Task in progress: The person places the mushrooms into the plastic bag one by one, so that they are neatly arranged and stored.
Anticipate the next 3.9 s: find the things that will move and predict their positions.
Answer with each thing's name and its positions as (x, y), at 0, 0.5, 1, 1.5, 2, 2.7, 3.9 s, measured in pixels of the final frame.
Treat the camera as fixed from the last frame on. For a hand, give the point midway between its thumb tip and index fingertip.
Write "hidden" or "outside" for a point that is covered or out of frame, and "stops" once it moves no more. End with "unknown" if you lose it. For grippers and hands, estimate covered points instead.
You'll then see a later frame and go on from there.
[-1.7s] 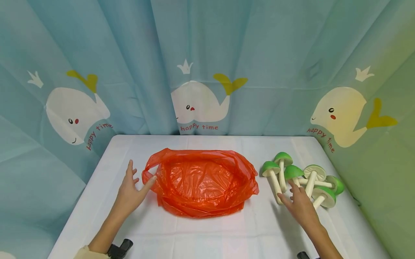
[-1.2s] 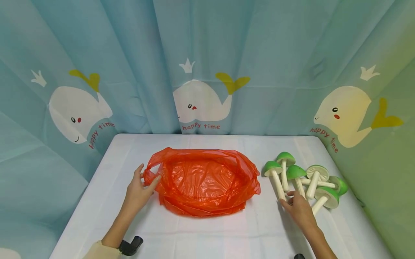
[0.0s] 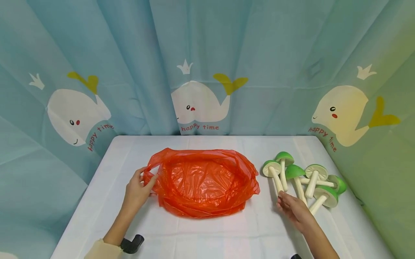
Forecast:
green-capped toy mushroom: (276, 177) (272, 171) (275, 166) (259, 165) (231, 172) (196, 169) (177, 173)
right hand: (279, 194) (275, 193) (273, 192) (262, 193) (239, 197) (197, 187) (175, 193)

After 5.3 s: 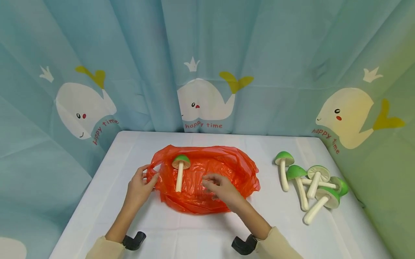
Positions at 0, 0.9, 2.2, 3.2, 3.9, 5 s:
green-capped toy mushroom: (283, 168) (283, 168) (280, 168) (280, 159) (259, 156) (210, 168)
right hand: (202, 181) (289, 190) (280, 183) (279, 180) (263, 184) (216, 184)

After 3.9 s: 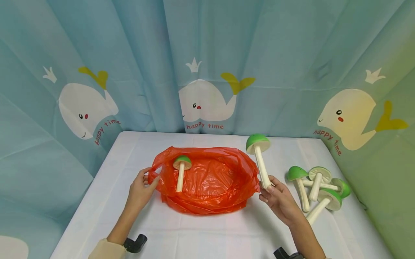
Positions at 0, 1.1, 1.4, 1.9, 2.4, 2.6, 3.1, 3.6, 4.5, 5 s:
green-capped toy mushroom: (260, 157) (212, 168) (206, 165) (200, 163) (197, 166) (197, 166) (196, 169) stops
right hand: (264, 185) (217, 185) (207, 179) (200, 178) (196, 182) (195, 184) (192, 189) (198, 188) (278, 200) (309, 213)

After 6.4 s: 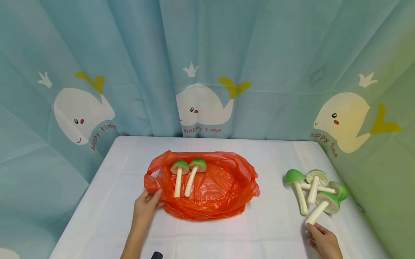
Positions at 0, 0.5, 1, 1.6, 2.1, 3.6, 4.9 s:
green-capped toy mushroom: (322, 208) (325, 212) (328, 212) (328, 199) (308, 188) (275, 179) (246, 185)
right hand: (310, 225) (312, 226) (326, 223) (322, 215) (305, 209) (276, 204) (252, 205)

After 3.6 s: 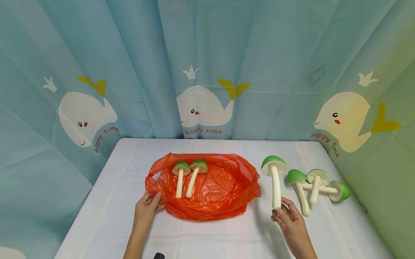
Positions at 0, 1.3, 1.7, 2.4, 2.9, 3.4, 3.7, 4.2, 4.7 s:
green-capped toy mushroom: (276, 178) (246, 185) (233, 179) (224, 173) (220, 169) (215, 170) (215, 171) (212, 174) (212, 174)
right hand: (277, 204) (253, 205) (238, 196) (226, 186) (221, 180) (217, 182) (215, 185) (213, 190) (215, 189)

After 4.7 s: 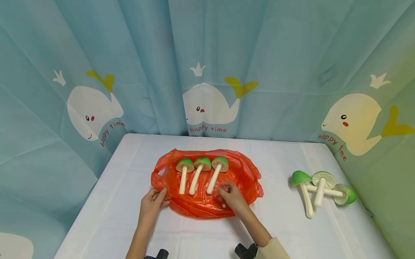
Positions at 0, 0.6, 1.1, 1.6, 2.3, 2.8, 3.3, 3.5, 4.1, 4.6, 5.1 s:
green-capped toy mushroom: (304, 190) (304, 190) (304, 190) (304, 190) (305, 189) (305, 188) (306, 186) (307, 187) (299, 177) (290, 178) (275, 176)
right hand: (218, 188) (231, 208) (270, 202) (307, 205) (312, 213) (306, 210) (309, 205) (309, 204) (303, 202) (295, 204) (281, 204)

